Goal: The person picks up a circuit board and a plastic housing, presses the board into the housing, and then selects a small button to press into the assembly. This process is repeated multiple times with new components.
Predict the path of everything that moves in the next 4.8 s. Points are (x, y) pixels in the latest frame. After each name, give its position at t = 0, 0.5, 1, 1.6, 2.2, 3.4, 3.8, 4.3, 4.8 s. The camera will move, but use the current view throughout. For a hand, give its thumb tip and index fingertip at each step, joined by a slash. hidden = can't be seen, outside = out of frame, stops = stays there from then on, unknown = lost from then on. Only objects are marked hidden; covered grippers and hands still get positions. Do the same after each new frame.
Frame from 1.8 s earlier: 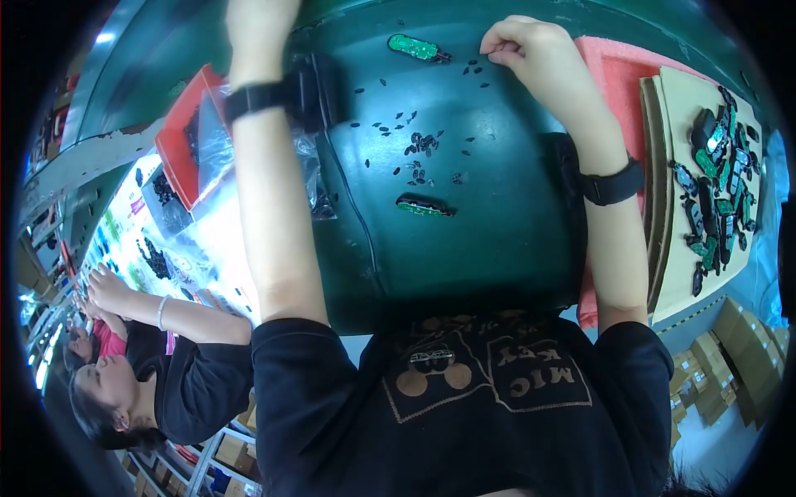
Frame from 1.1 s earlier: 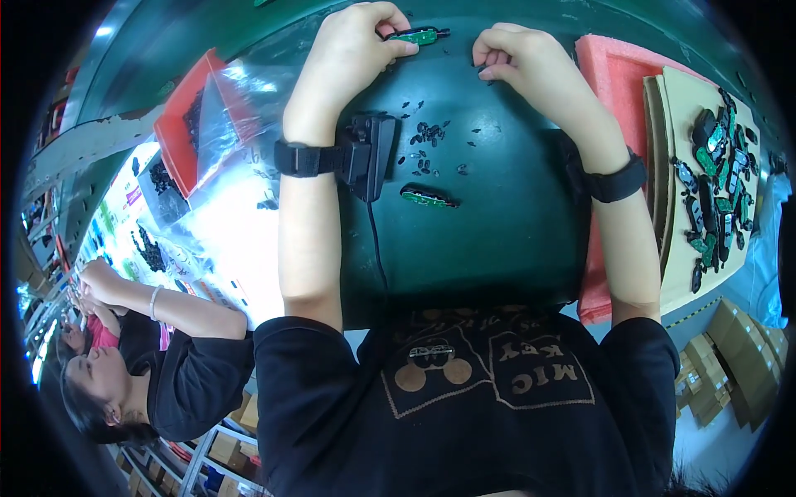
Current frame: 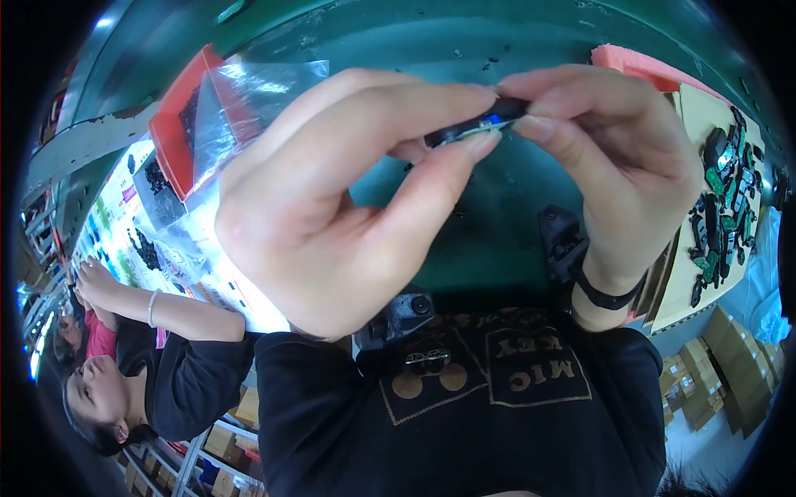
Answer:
green circuit board in black housing: (479, 123) (492, 120) outside hidden hidden (245, 24) stops
green circuit board in black housing: hidden hidden hidden hidden (462, 30) (508, 96) (486, 98) (403, 3) hidden
left hand: (452, 143)/(451, 88) (465, 140)/(467, 84) outside outside (441, 26)/(436, 2) (474, 115)/(473, 63) (472, 105)/(465, 54) outside outside
right hand: (537, 120)/(549, 95) (555, 109)/(559, 72) (559, 38)/(550, 21) (515, 48)/(508, 41) (547, 48)/(542, 38) (549, 94)/(569, 66) (560, 102)/(563, 59) (532, 32)/(528, 21) (467, 48)/(459, 40)

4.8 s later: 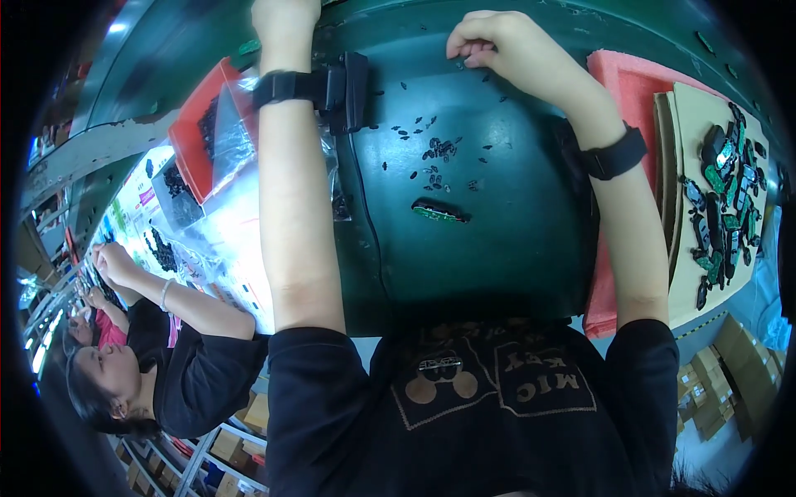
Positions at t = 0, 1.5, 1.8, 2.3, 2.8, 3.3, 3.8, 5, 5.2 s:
green circuit board in black housing: hidden (465, 111) (512, 108) (491, 109) hidden hidden hidden hidden (208, 67)
green circuit board in black housing: (440, 211) (440, 211) (440, 211) (440, 211) (440, 211) (432, 216) (434, 184) (465, 138) (477, 140)
left hand: outside (447, 121)/(441, 80) (459, 129)/(463, 89) (471, 110)/(461, 67) outside (416, 216)/(430, 187) (421, 193)/(428, 166) (440, 179)/(438, 142) (451, 179)/(449, 147)
right hand: (464, 61)/(456, 54) (517, 103)/(518, 84) (534, 109)/(545, 86) (557, 77)/(539, 52) (498, 57)/(490, 47) (492, 77)/(487, 67) (493, 78)/(494, 71) (507, 136)/(508, 117) (517, 136)/(519, 119)

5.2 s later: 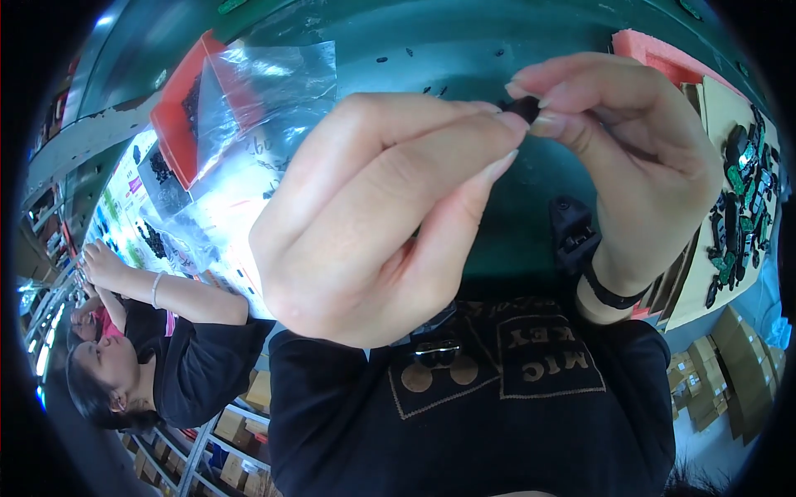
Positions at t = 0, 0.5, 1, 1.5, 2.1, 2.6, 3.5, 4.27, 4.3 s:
green circuit board in black housing: (520, 111) (507, 130) hidden hidden outside stops
green circuit board in black housing: hidden hidden hidden hidden hidden outside (528, 109) (501, 28) (452, 2)
left hand: (475, 156)/(480, 116) (483, 154)/(478, 90) outside outside outside outside (492, 122)/(510, 66) (475, 14)/outside outside
right hand: (552, 110)/(558, 92) (580, 132)/(586, 94) (578, 37)/(567, 20) (515, 45)/(509, 41) (504, 50)/(501, 45) (626, 27)/(619, 13) (585, 99)/(597, 70) (597, 65)/(581, 21) (584, 62)/(571, 24)

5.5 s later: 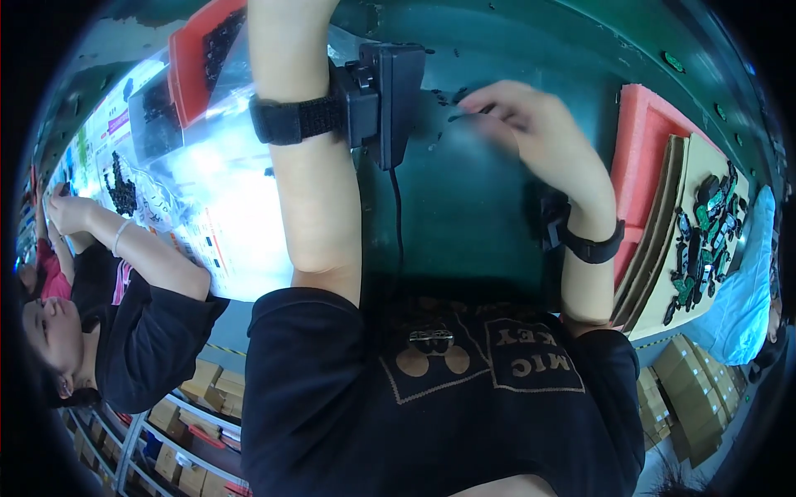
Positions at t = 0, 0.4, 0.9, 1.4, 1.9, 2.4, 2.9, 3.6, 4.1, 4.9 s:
green circuit board in black housing: hidden hidden hidden hidden hidden hidden hidden (502, 24) (585, 87) (593, 117)
right hand: (482, 131)/(469, 117) (540, 73)/(529, 58) (525, 69)/(519, 63) (527, 91)/(524, 81) (533, 93)/(530, 81) (550, 97)/(547, 84) (543, 87)/(541, 78) (616, 88)/(608, 76) (640, 122)/(643, 106) (608, 136)/(629, 119)

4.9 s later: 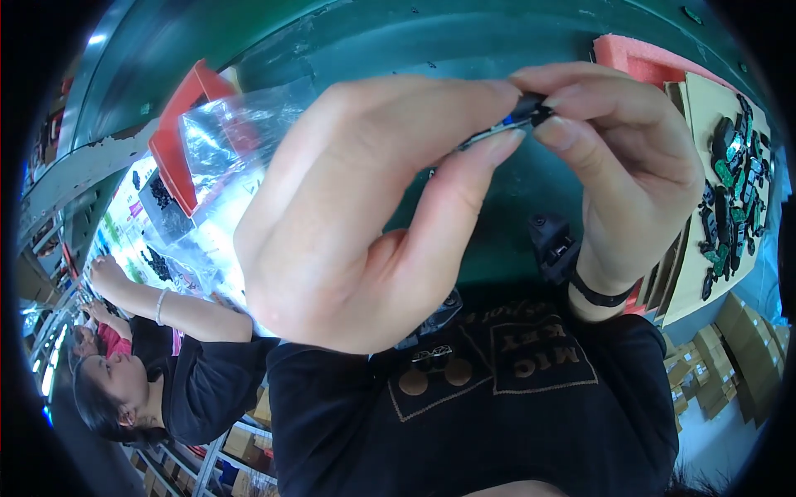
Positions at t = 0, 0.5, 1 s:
green circuit board in black housing: (510, 119) (486, 108) (398, 19)
left hand: (463, 135)/(455, 77) (472, 127)/(459, 72) (358, 12)/outside
right hand: (551, 128)/(569, 98) (555, 110)/(554, 79) (518, 61)/(502, 31)

